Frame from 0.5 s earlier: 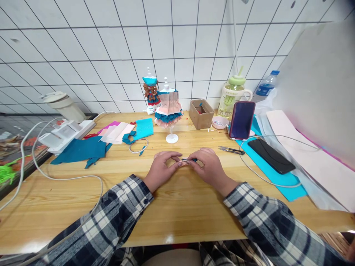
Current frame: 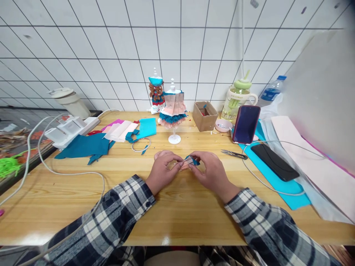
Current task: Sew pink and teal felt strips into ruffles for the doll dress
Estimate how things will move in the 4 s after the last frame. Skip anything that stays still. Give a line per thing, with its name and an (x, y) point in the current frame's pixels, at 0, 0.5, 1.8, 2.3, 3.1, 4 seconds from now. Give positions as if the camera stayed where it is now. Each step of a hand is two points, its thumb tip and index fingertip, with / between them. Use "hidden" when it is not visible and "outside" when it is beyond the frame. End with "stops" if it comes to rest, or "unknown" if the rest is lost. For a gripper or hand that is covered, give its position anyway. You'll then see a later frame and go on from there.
pink pleated ruffle with teal strip: (189, 162) (188, 164) (215, 155) (173, 118) (177, 121) (180, 124)
mini mannequin with pink and teal dress: (173, 112) (173, 112) (166, 111) (167, 130) (171, 130) (174, 131)
left hand: (183, 163)/(183, 163) (183, 164)/(183, 165) (173, 135)/(173, 138) (170, 157)/(174, 163) (170, 157)/(172, 164) (171, 157)/(177, 160)
right hand: (191, 165)/(190, 158) (194, 163)/(195, 148) (229, 148)/(224, 149) (182, 106)/(178, 104) (182, 109)/(185, 112) (187, 112)/(187, 110)

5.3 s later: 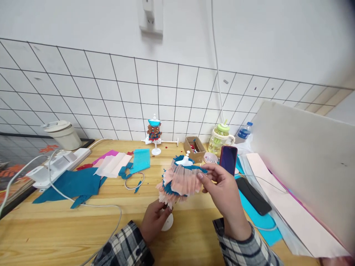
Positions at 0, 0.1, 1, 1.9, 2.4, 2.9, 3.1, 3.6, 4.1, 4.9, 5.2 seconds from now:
pink pleated ruffle with teal strip: (186, 180) (185, 179) (182, 191) (182, 195) (189, 204) (184, 203) (183, 203) (187, 188) (180, 175) (188, 184) (185, 188)
mini mannequin with pink and teal dress: (177, 185) (176, 187) (171, 198) (171, 202) (182, 209) (178, 205) (176, 204) (182, 189) (176, 182) (183, 188) (176, 189)
right hand: (198, 174)/(199, 170) (198, 173)/(200, 167) (197, 181)/(201, 179) (196, 184)/(197, 181) (203, 195)/(194, 176) (204, 187)/(208, 171) (204, 188)/(205, 189) (190, 202)/(207, 162) (187, 196)/(206, 162) (195, 183)/(209, 162) (203, 190)/(212, 171)

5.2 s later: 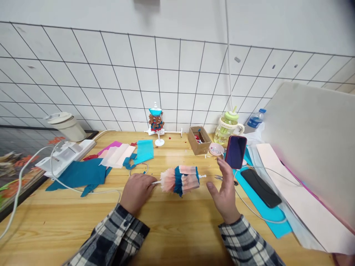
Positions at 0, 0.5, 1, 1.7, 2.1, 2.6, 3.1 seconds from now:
pink pleated ruffle with teal strip: (189, 180) (184, 186) (181, 187) stops
mini mannequin with pink and teal dress: (180, 180) (176, 187) (176, 186) (178, 188) stops
left hand: (155, 183)/(156, 184) (155, 185)/(162, 172) (180, 187)/(180, 182) (180, 189)/(181, 182) (181, 188)/(182, 182) (182, 188)/(182, 179) (181, 187)/(182, 178)
right hand: (208, 183)/(218, 164) (189, 182)/(187, 177) (184, 179)/(183, 178) (184, 178)/(184, 178) (184, 179)/(184, 179) (185, 181)/(182, 178) (187, 182)/(185, 181)

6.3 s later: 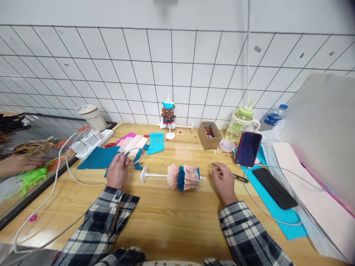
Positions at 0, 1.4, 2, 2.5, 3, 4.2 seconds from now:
thin white tape roll: (133, 156) (168, 167) (134, 157) (137, 163) stops
left hand: (125, 155)/(126, 154) (170, 176)/(171, 177) (137, 161)/(135, 161) (157, 180)/(159, 178) (178, 197)/(180, 200) (179, 193)/(183, 193)
right hand: (214, 169)/(212, 165) (181, 172)/(179, 173) (192, 191)/(190, 193) (185, 193)/(184, 195) (183, 195)/(183, 195) (185, 195)/(181, 193)

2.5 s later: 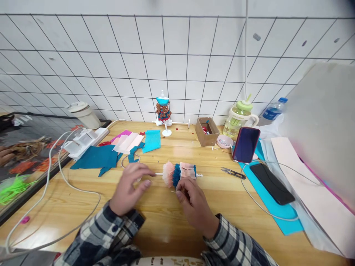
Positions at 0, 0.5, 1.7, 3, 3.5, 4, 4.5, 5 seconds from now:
left hand: (149, 180)/(152, 178) (172, 197)/(174, 200) (173, 192)/(178, 192) (172, 194)/(176, 195) (174, 194)/(177, 196) (172, 192)/(176, 193) (174, 196)/(175, 200) (174, 196)/(176, 198)

